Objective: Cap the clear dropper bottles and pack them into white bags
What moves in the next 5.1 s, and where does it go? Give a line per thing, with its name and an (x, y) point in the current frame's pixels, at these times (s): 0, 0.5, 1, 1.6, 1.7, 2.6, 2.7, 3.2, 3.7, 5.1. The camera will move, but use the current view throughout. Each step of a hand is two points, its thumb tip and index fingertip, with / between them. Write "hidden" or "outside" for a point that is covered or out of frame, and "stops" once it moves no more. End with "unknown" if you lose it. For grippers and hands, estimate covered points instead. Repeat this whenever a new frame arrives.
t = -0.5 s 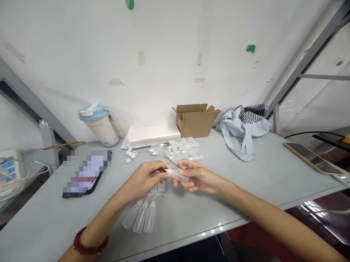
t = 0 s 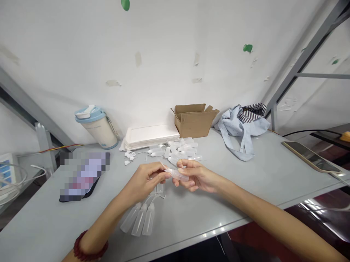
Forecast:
clear dropper bottle: (178, 175) (175, 171) (175, 174) (176, 173) (176, 174) (173, 174) (175, 175) (176, 173) (199, 138) hidden
left hand: (171, 173)/(172, 180) (173, 171)/(169, 181) (174, 169)/(170, 183) (174, 173)/(167, 188) (173, 175)/(168, 188) (175, 175)/(164, 186) (175, 176)/(164, 187) (171, 172)/(167, 178) (126, 162)/(126, 160) (139, 156)/(137, 147)
right hand: (180, 170)/(184, 169) (175, 169)/(175, 175) (176, 171)/(176, 172) (175, 177)/(175, 177) (175, 176)/(177, 180) (176, 168)/(183, 179) (176, 166)/(186, 178) (175, 162)/(185, 172) (198, 140)/(200, 139) (184, 157)/(178, 153)

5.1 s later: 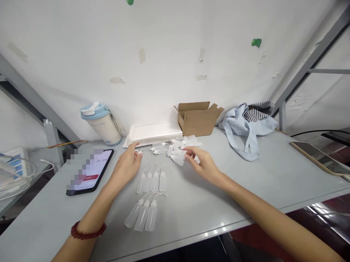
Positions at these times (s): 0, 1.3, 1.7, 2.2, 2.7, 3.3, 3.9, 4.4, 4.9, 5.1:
clear dropper bottle: (162, 181) (173, 169) (172, 166) (172, 170) (173, 173) (173, 171) (174, 172) (175, 175) stops
small white bottle cap: (138, 153) (165, 159) (168, 161) (167, 161) (168, 162) (169, 162) (169, 162) (170, 164) stops
left hand: (141, 153)/(140, 144) (167, 160)/(166, 157) (170, 162)/(168, 159) (169, 160)/(168, 160) (169, 161)/(170, 158) (168, 161)/(172, 154) (170, 163)/(174, 158) (171, 164)/(172, 161) (171, 165)/(173, 162) (171, 166)/(173, 165)
right hand: (187, 155)/(181, 151) (175, 179)/(173, 179) (176, 176)/(174, 177) (175, 173)/(181, 171) (177, 175)/(182, 172) (179, 174)/(183, 170) (179, 176)/(183, 172) (179, 177)/(185, 173) (180, 178)/(185, 173) (179, 173)/(185, 171)

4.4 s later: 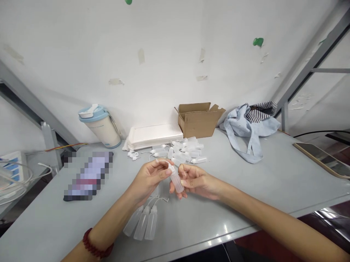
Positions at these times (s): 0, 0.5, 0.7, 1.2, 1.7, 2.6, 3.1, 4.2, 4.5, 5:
clear dropper bottle: (176, 180) (177, 181) (177, 180) (177, 173) (179, 172) (179, 172) (179, 175) (179, 177) (192, 150) (194, 140)
small white bottle cap: (171, 169) (171, 170) (169, 170) (171, 172) (172, 171) (173, 172) (174, 175) (175, 178) (185, 148) (188, 137)
left hand: (172, 168)/(173, 165) (172, 170)/(174, 166) (173, 170)/(174, 170) (176, 175)/(173, 176) (174, 168)/(175, 175) (177, 173)/(176, 184) (178, 177)/(172, 192) (176, 180)/(171, 187) (153, 158)/(154, 160) (134, 160)/(137, 156)
right hand: (181, 183)/(187, 177) (182, 184)/(187, 178) (181, 179)/(187, 176) (179, 170)/(182, 171) (179, 174)/(180, 172) (180, 171)/(183, 170) (180, 166)/(185, 174) (177, 166)/(183, 173) (191, 150)/(188, 149) (196, 139)/(193, 134)

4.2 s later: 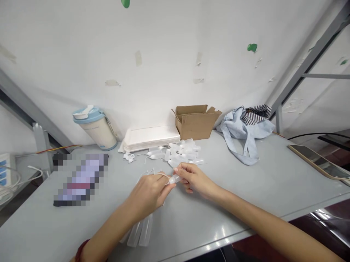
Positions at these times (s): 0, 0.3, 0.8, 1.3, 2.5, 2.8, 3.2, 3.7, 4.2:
clear dropper bottle: (175, 179) (188, 151) (191, 141) hidden hidden hidden hidden hidden hidden
clear dropper bottle: hidden (151, 188) (151, 188) (151, 188) (161, 178) (173, 172) (173, 161) (169, 172) (169, 173)
small white bottle cap: (171, 180) (182, 150) (185, 138) hidden hidden hidden hidden hidden hidden
small white bottle cap: hidden hidden (131, 159) (131, 158) (151, 157) (152, 160) (153, 161) (163, 168) (164, 172)
left hand: (172, 182)/(167, 190) (149, 160)/(150, 162) (130, 162)/(133, 158) (130, 162)/(131, 156) (155, 160)/(154, 157) (153, 159)/(153, 159) (156, 161)/(155, 162) (164, 167)/(164, 166) (167, 173)/(169, 175)
right hand: (173, 168)/(179, 175) (187, 152)/(185, 150) (192, 141)/(190, 136) (195, 139)/(195, 134) (161, 193)/(159, 188) (169, 177)/(168, 177) (174, 165)/(179, 167) (170, 172)/(176, 173) (170, 174)/(177, 175)

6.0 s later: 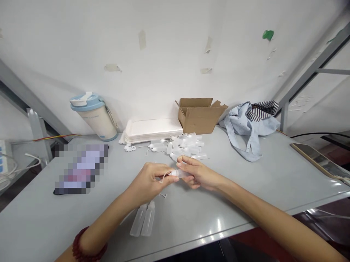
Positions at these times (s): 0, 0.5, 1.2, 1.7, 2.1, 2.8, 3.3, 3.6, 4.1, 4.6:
clear dropper bottle: (180, 173) (176, 163) (177, 167) (176, 164) (175, 167) (188, 157) (191, 140) hidden hidden hidden
clear dropper bottle: (148, 220) (148, 220) (148, 220) (148, 220) (148, 220) (148, 220) (148, 220) (148, 220) (148, 220) (158, 211)
small white bottle cap: (174, 173) (169, 164) (171, 168) (170, 165) (170, 168) hidden hidden hidden hidden hidden
left hand: (178, 175)/(163, 187) (171, 164)/(170, 177) (174, 169)/(169, 185) (173, 163)/(172, 178) (174, 166)/(170, 181) (153, 155)/(154, 158) (133, 151)/(138, 148) (134, 152)/(140, 150) (137, 155)/(141, 158) (143, 159)/(143, 159)
right hand: (177, 163)/(184, 167) (179, 164)/(173, 161) (180, 164)/(175, 169) (180, 167)/(171, 162) (178, 165)/(174, 173) (185, 152)/(187, 163) (194, 143)/(192, 138) (194, 144)/(192, 137) (160, 229)/(149, 214) (156, 240)/(156, 223)

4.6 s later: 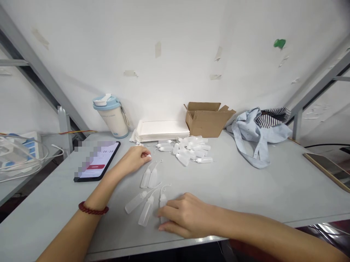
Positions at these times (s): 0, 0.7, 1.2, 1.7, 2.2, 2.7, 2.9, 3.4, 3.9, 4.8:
clear dropper bottle: (163, 206) (180, 180) (180, 159) (179, 159) (182, 171) (190, 165) (188, 168) (179, 167) (182, 168) (184, 166)
small white bottle cap: (149, 156) (165, 159) (165, 157) (162, 158) (162, 158) (171, 164) (173, 159) (173, 166) (176, 167) (177, 165)
left hand: (151, 157)/(151, 157) (168, 159)/(167, 162) (167, 158)/(167, 161) (165, 157)/(163, 161) (166, 157)/(164, 161) (175, 166)/(174, 166) (177, 162)/(176, 160) (179, 165)/(176, 171) (181, 169)/(177, 175) (180, 164)/(174, 175)
right hand: (160, 231)/(161, 217) (178, 186)/(176, 189) (182, 168)/(177, 168) (188, 164)/(173, 164) (183, 170)/(174, 168) (186, 157)/(181, 157) (185, 159)/(181, 159) (184, 167)/(176, 166) (182, 166)/(185, 163) (182, 167)/(181, 163)

